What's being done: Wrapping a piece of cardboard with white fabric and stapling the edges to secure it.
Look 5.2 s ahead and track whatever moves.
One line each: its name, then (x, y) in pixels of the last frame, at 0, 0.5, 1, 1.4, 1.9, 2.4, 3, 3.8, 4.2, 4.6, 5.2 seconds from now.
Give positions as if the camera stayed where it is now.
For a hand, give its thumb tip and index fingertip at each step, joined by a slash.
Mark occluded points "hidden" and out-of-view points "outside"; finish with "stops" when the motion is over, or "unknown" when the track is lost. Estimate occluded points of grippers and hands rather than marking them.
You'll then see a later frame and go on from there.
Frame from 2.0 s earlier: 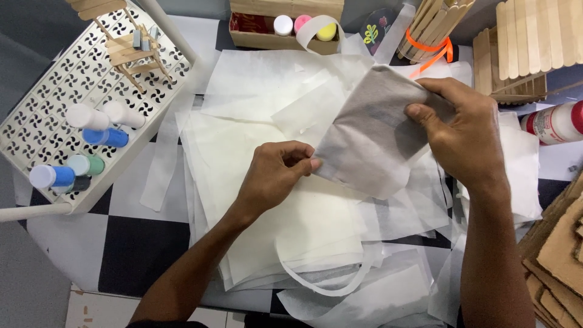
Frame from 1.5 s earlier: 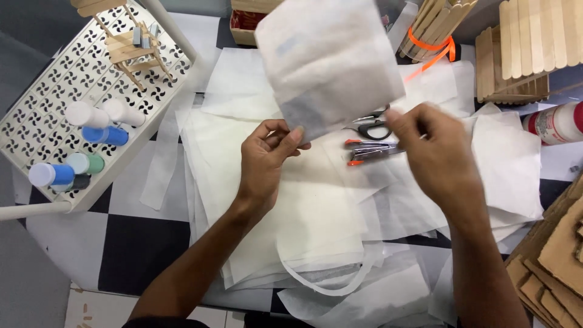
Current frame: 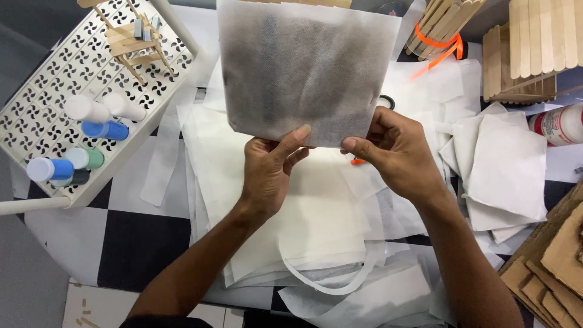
cardboard piece covered in white fabric: (305, 73) (302, 79) (284, 75) (287, 78) (287, 76) (295, 72) (292, 74) (291, 77) (293, 78) (292, 83) (286, 85)
left hand: (307, 129)/(303, 129) (320, 137)/(314, 134) (309, 134)/(302, 124) (311, 139)/(303, 128) (311, 137)/(304, 128) (309, 130)/(304, 127) (309, 132)/(308, 131) (319, 140)/(309, 130) (322, 142)/(321, 127) (322, 143)/(326, 127) (321, 143)/(326, 125)
right hand: (343, 144)/(348, 132) (343, 146)/(346, 131) (348, 135)/(360, 128) (351, 139)/(352, 133) (349, 139)/(349, 130) (348, 138)/(349, 122) (350, 140)/(347, 125) (346, 141)/(343, 126) (348, 143)/(347, 127) (350, 146)/(349, 133) (348, 143)/(352, 131)

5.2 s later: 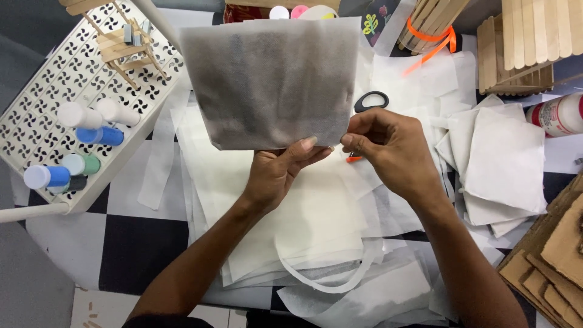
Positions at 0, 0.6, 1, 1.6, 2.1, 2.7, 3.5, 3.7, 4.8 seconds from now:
cardboard piece covered in white fabric: (275, 85) (267, 81) (262, 91) (273, 85) (310, 122) (315, 160) (307, 180) (304, 172) (293, 195)
left hand: (313, 141)/(317, 123) (309, 137)/(315, 125) (324, 143)/(327, 140) (298, 131)/(298, 128) (302, 169)/(293, 182) (303, 137)/(287, 116) (303, 145)/(313, 134) (298, 143)/(310, 133) (298, 156)/(305, 164)
right hand: (340, 141)/(343, 129) (334, 142)/(341, 129) (333, 148)/(337, 136) (331, 142)/(337, 105) (392, 118)/(401, 105) (360, 112)/(363, 102) (340, 134)/(337, 122) (359, 113)/(346, 104) (325, 147)/(324, 137)

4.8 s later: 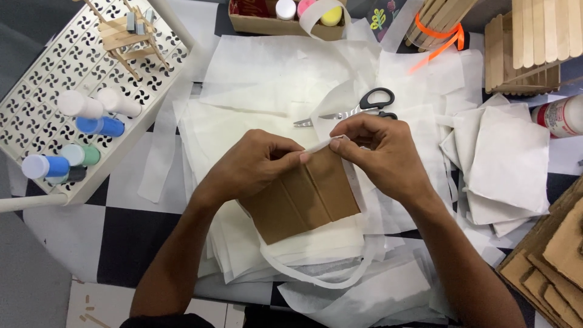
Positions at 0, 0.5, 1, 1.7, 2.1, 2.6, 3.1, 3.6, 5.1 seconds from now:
cardboard piece covered in white fabric: (298, 191) (297, 189) (298, 188) (298, 190) (298, 190) (299, 191) (304, 193) (306, 200) (306, 216)
left hand: (305, 151)/(311, 160) (308, 149)/(314, 141) (302, 152)/(329, 138) (300, 151)/(328, 131) (298, 154)/(329, 130) (297, 152)/(328, 128) (300, 159)/(334, 136) (314, 164)/(338, 142) (314, 152)/(323, 141)
right hand: (332, 144)/(331, 133) (346, 128)/(335, 126) (340, 136)/(335, 126) (340, 133)/(334, 132) (340, 138)/(330, 135) (351, 140)/(333, 136) (357, 121)/(353, 136) (346, 148)/(341, 141) (334, 145)/(320, 142)

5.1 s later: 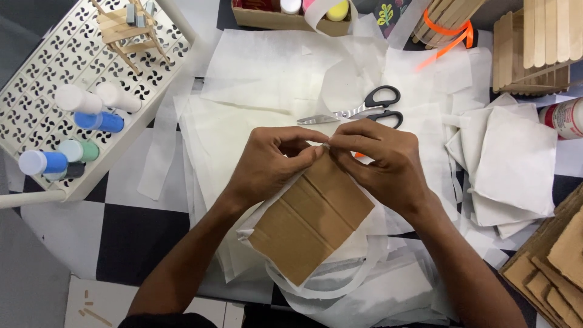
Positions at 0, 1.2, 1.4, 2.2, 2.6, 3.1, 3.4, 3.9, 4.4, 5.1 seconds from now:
cardboard piece covered in white fabric: (310, 217) (316, 217) (317, 218) (322, 226) (326, 236) (320, 241) (320, 238) (320, 239) (315, 232) (315, 242)
metal stapler with orange tips: (363, 153) hidden hidden (384, 144) (396, 145) (410, 153) (392, 141) (402, 134) (382, 132) (369, 133)
left hand: (319, 151)/(328, 140) (329, 156)/(336, 158) (330, 155)/(336, 159) (328, 154)/(334, 161) (333, 160)/(337, 171) (339, 170)/(342, 180) (337, 168)/(341, 177) (338, 168)/(341, 179) (333, 164)/(335, 174) (337, 164)/(341, 177)
right hand: (339, 144)/(326, 141) (338, 153)/(336, 149) (339, 153)/(337, 149) (379, 172)/(364, 131) (386, 162)/(378, 152) (403, 139)/(379, 147) (396, 156)/(370, 118) (389, 154)/(380, 125) (367, 147)/(377, 128) (360, 119)/(358, 133)

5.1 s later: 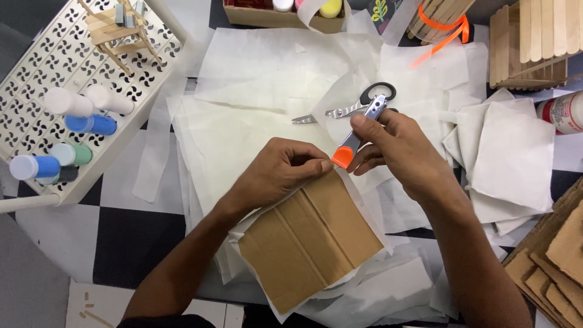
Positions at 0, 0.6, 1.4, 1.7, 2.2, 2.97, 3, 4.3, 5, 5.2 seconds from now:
cardboard piece covered in white fabric: (310, 241) (312, 243) (318, 246) (325, 248) (328, 250) (327, 240) (324, 244) (323, 231) (311, 205) (310, 205)
metal stapler with orange tips: (360, 131) (357, 131) (350, 136) (351, 136) (351, 135) (353, 137) (354, 137) (362, 130) (394, 115) (398, 115)
left hand: (331, 162)/(335, 175) (329, 159)/(331, 172) (336, 162)/(342, 169) (333, 162)/(343, 164) (327, 170)/(333, 159) (335, 158)/(342, 164) (337, 160)/(343, 167) (333, 186)/(343, 165) (307, 147)/(313, 136) (305, 148)/(311, 135)
right hand: (353, 116)/(352, 131) (351, 117)/(348, 131) (330, 134)/(340, 141) (335, 133)/(343, 143) (335, 132)/(345, 139) (329, 139)/(344, 139) (327, 139)/(343, 139) (344, 122)/(349, 133) (386, 132)/(383, 110) (383, 138)/(387, 107)

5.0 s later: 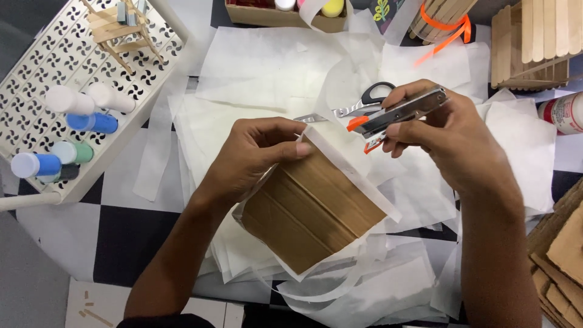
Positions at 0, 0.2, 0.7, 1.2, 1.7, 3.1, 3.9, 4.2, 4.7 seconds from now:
cardboard piece covered in white fabric: (312, 204) (312, 204) (293, 142) (289, 98) (283, 111) (269, 105) (315, 76) (307, 78) (295, 76)
metal stapler with orange tips: (396, 115) (401, 114) (446, 97) (399, 141) (399, 153) (375, 122) (405, 115) (383, 121) (373, 127)
left hand: (309, 146)/(315, 135) (307, 147)/(313, 134) (236, 120)/(222, 95) (249, 167)/(247, 167) (313, 160)/(316, 162) (329, 176)/(337, 172) (328, 148)/(338, 165) (327, 146)/(330, 153) (326, 150)/(325, 154)
right hand: (388, 131)/(386, 109) (385, 137)/(389, 106) (419, 119)/(466, 86) (390, 153)/(394, 142) (393, 161)/(402, 150) (333, 157)/(355, 150) (348, 141)/(373, 138) (340, 147)/(349, 155) (339, 152)/(356, 154)

